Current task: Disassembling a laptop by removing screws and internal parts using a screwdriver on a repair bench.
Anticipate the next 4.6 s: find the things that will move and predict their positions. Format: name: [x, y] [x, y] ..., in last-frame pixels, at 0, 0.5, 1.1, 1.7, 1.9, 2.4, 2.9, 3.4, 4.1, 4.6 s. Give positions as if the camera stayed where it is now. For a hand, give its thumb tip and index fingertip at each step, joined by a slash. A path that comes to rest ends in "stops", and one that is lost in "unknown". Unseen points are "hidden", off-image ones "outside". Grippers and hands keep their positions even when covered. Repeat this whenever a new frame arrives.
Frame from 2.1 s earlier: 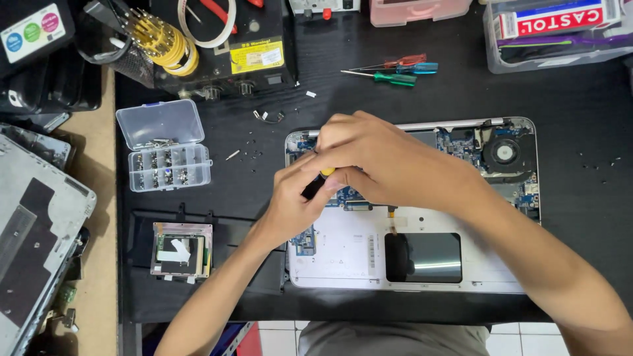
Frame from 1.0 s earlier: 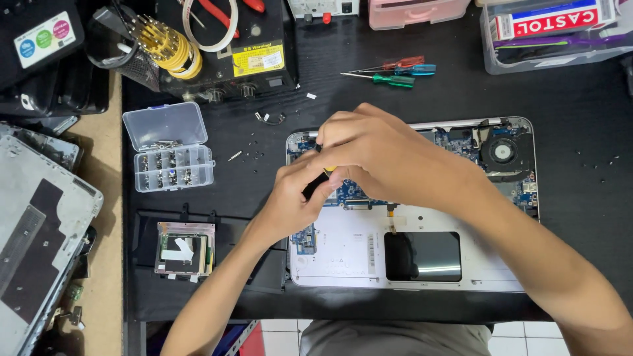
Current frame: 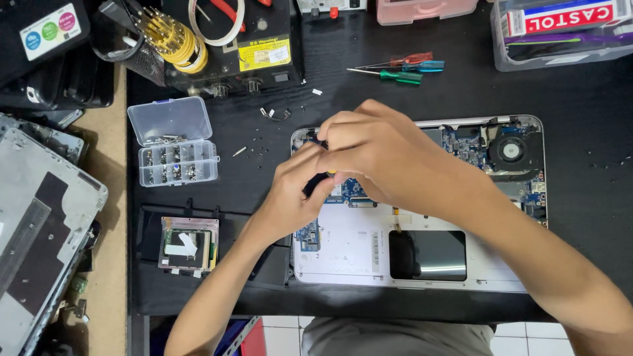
yellow and black screwdriver: [318, 182] [319, 180] [322, 182] [320, 184] [315, 185] [316, 181] [320, 180] [324, 181] [321, 180] [271, 155]
left hand: [338, 173]/[341, 172] [342, 173]/[348, 163] [357, 181]/[338, 175] [347, 182]/[327, 181] [339, 173]/[336, 175] [337, 174]/[340, 154] [352, 175]/[345, 172] [350, 174]/[350, 171] [327, 177]/[347, 168] [316, 153]/[314, 151]
right hand: [357, 154]/[322, 174] [352, 154]/[313, 170] [341, 163]/[322, 168] [336, 178]/[331, 172] [351, 169]/[317, 175] [331, 184]/[310, 172] [362, 153]/[332, 169] [362, 154]/[325, 170] [352, 159]/[323, 168] [349, 167]/[330, 116]

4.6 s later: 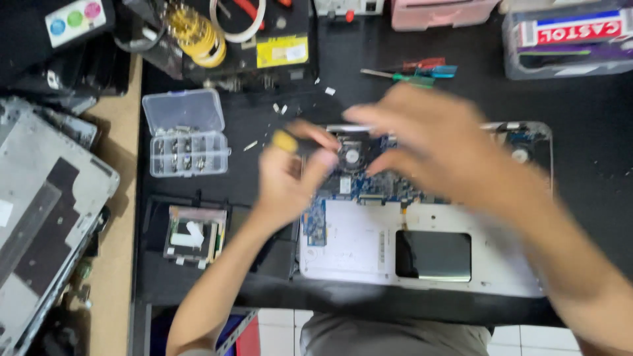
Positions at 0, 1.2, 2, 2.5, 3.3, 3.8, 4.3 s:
yellow and black screwdriver: [288, 150] [343, 212] [267, 169] [244, 185] [344, 333] [365, 342] [267, 230]
left hand: [331, 150]/[329, 149] [312, 219]/[355, 191] [249, 181]/[266, 159] [292, 177]/[283, 173] [375, 267]/[367, 251] [396, 269]/[386, 241] [287, 199]/[285, 193]
right hand: [364, 164]/[351, 113] [531, 129]/[528, 116] [557, 119]/[548, 117] [554, 145]/[548, 137] [394, 263]/[380, 260] [412, 260]/[397, 260] [400, 258]/[380, 244]

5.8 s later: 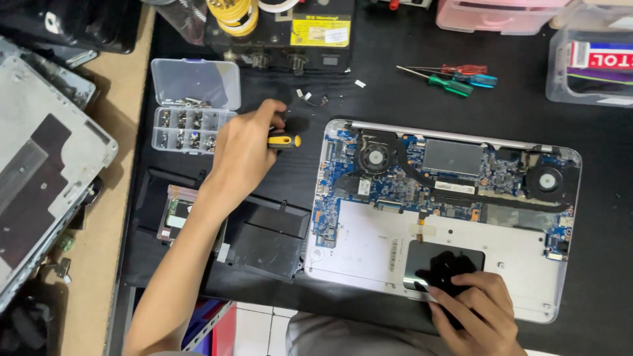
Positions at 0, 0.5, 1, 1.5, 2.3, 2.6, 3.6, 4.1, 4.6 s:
yellow and black screwdriver: [280, 141] [219, 119] [233, 123] [275, 141] [284, 152] [281, 152] [264, 143] [253, 138] [263, 150]
left hand: [257, 152]/[280, 110] [270, 131]/[267, 107] [276, 124]/[265, 108] [264, 147]/[278, 114] [270, 162]/[286, 122] [266, 159]/[284, 121] [275, 135]/[275, 119] [270, 135]/[263, 116] [276, 150]/[274, 125]

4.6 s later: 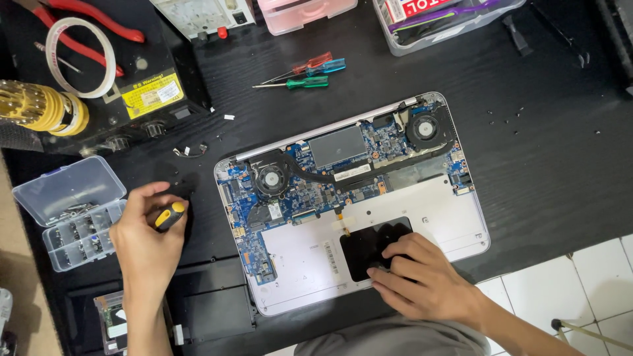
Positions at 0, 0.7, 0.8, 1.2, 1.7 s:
yellow and black screwdriver: [168, 217] [156, 219] [157, 219] [148, 222] [149, 221]
left hand: [184, 209]/[168, 189] [172, 202]/[158, 190] [171, 202]/[159, 190] [162, 200]/[146, 191] [162, 199]/[149, 192]
right hand: [372, 281]/[372, 274] [516, 132]/[516, 129] [517, 132]/[516, 132] [511, 133]/[514, 140] [508, 135]/[511, 128]

